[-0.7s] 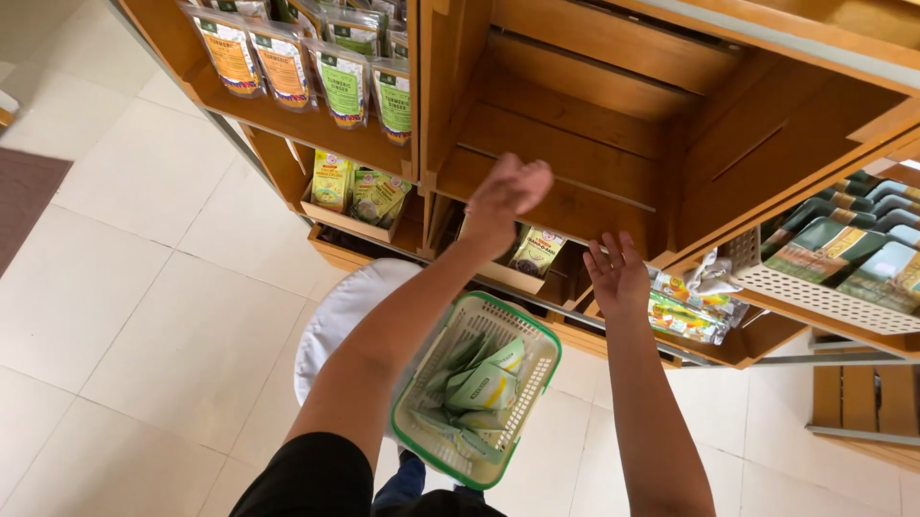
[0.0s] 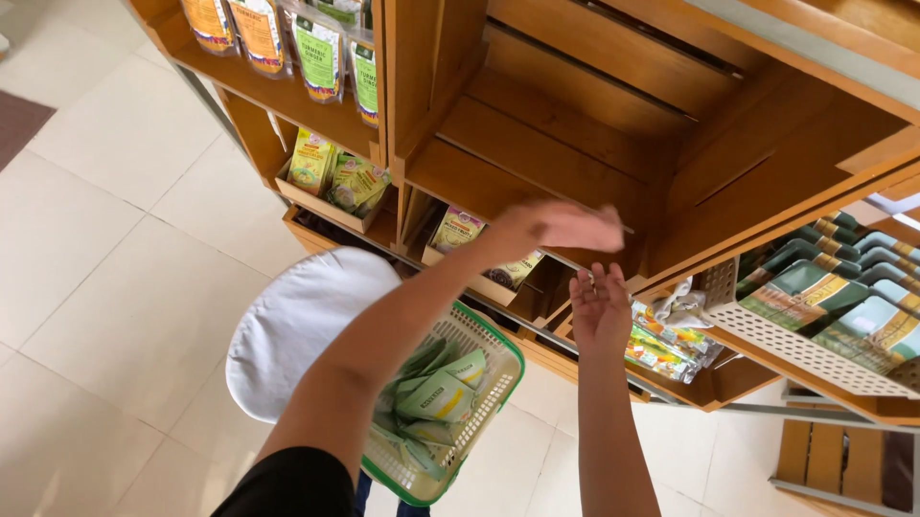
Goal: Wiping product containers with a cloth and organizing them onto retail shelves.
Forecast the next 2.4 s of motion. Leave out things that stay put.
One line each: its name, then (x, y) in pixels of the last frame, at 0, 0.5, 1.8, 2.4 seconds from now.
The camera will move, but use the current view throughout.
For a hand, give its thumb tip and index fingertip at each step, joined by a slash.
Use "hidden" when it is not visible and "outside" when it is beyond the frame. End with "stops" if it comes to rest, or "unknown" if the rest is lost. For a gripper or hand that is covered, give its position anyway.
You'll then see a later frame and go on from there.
pink cloth: (582, 227) (512, 149) (657, 146) (670, 179)
left hand: (553, 232)/(565, 230) (485, 164)/(504, 138) (628, 160)/(632, 161) (647, 203)/(670, 191)
right hand: (615, 277)/(615, 270) (579, 225)/(583, 215) (628, 251)/(630, 227) (664, 296)/(663, 270)

